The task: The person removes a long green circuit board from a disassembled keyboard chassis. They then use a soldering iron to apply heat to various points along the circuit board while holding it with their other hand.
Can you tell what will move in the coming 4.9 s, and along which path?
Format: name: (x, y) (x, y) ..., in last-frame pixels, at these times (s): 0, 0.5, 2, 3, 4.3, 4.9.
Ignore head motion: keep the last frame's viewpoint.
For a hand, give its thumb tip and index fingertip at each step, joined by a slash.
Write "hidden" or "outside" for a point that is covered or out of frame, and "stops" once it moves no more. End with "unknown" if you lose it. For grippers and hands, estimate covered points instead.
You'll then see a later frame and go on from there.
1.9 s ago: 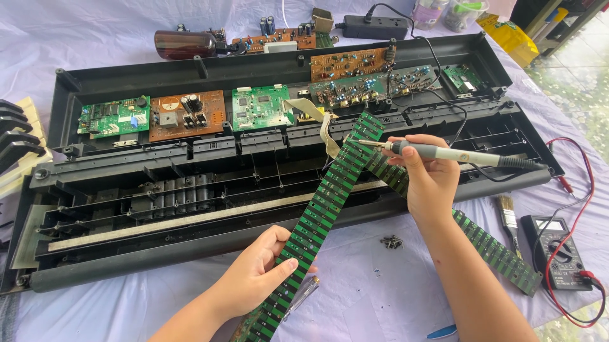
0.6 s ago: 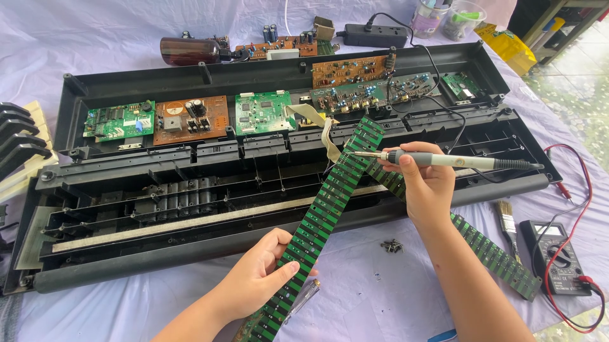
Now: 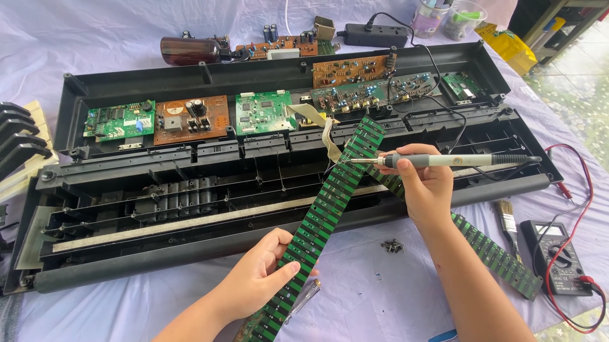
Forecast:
white and grey soldering iron: (438, 161) (445, 159) (438, 160) (444, 159) (416, 187) (416, 201)
right hand: (399, 159)/(398, 155) (413, 150)/(415, 143) (409, 151)/(409, 144) (417, 148)/(418, 143) (386, 175)/(391, 169) (384, 184)/(388, 182)

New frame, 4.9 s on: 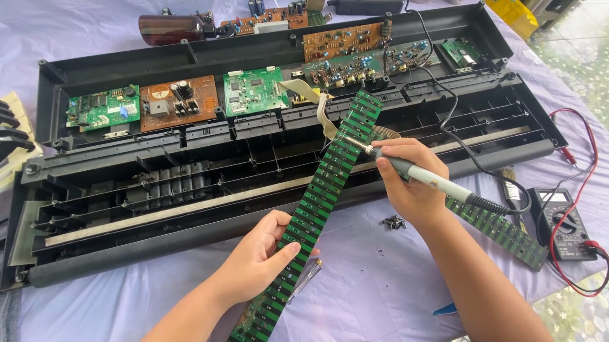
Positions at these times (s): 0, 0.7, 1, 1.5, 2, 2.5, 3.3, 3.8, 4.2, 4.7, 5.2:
white and grey soldering iron: (416, 173) (412, 180) (412, 184) (417, 177) (439, 166) (453, 167) (458, 163) (454, 164) (454, 163) (451, 161) (420, 173)
right hand: (382, 157)/(386, 154) (382, 161)/(384, 158) (379, 167)/(380, 163) (382, 159)/(385, 157) (403, 146)/(401, 146) (413, 149)/(414, 153) (411, 148)/(414, 152) (411, 146)/(413, 149) (409, 148)/(412, 150) (408, 149)/(407, 151) (379, 164)/(378, 165)

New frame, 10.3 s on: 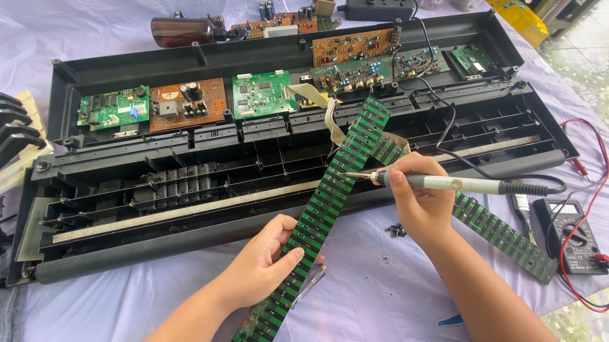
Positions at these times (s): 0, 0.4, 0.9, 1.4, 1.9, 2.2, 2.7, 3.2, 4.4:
long green striped circuit board: (319, 215) (320, 215) (311, 219) (298, 232) (294, 234) (295, 232) (294, 232) (295, 231) (298, 235)
white and grey soldering iron: (435, 182) (429, 185) (401, 210) (387, 239) (357, 278) (352, 284) (346, 309) (346, 309) (384, 259)
left hand: (301, 250)/(309, 241) (302, 250)/(308, 242) (296, 241)/(308, 238) (272, 220)/(303, 235) (251, 222)/(303, 231) (245, 215)/(303, 231) (242, 215)/(301, 230) (243, 213)/(303, 229) (281, 225)/(302, 231)
right hand: (396, 171)/(393, 174) (388, 180)/(386, 185) (360, 215)/(356, 214) (345, 245)/(342, 241) (318, 294)/(314, 282) (320, 290)/(311, 289) (320, 312)/(307, 308) (317, 306)/(312, 303) (355, 237)/(351, 239)

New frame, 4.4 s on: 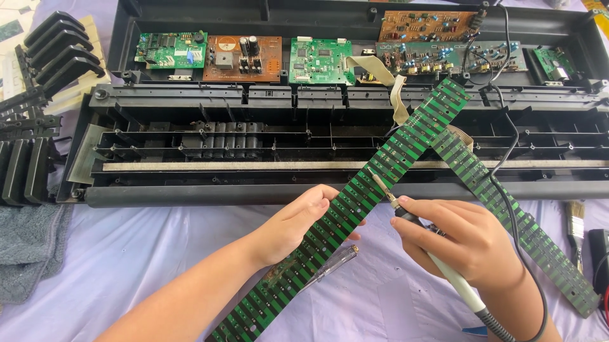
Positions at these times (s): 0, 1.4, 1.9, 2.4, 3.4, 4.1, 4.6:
white and grey soldering iron: (434, 255) (390, 306) (391, 307) (402, 300) (418, 282) (426, 276) (428, 272)
left hand: (330, 198)/(346, 209) (321, 191)/(348, 208) (318, 191)/(351, 209) (318, 191)/(349, 209) (324, 195)/(348, 210) (332, 209)/(346, 210) (331, 219)/(348, 209)
right hand: (404, 226)/(401, 227) (363, 310)/(355, 297) (365, 303)/(355, 297) (378, 289)/(367, 284) (393, 262)/(384, 263) (398, 257)/(391, 255) (399, 249)/(393, 248)

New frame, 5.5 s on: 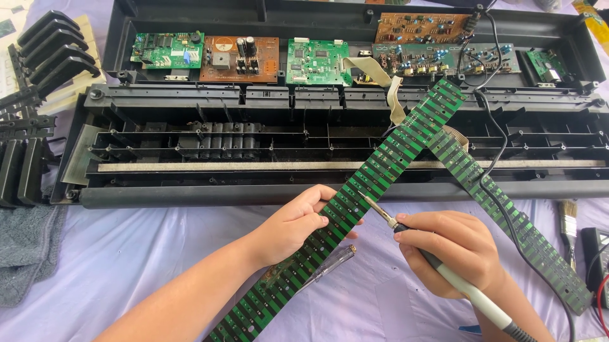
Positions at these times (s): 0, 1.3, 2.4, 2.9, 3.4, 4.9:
white and grey soldering iron: (435, 263) (442, 248) (399, 296) (376, 315) (359, 331) (328, 333)
right hand: (407, 238)/(401, 241) (416, 217)/(410, 217) (366, 287)/(360, 285) (344, 315)/(336, 312) (326, 333)/(318, 330) (281, 333)/(280, 333)

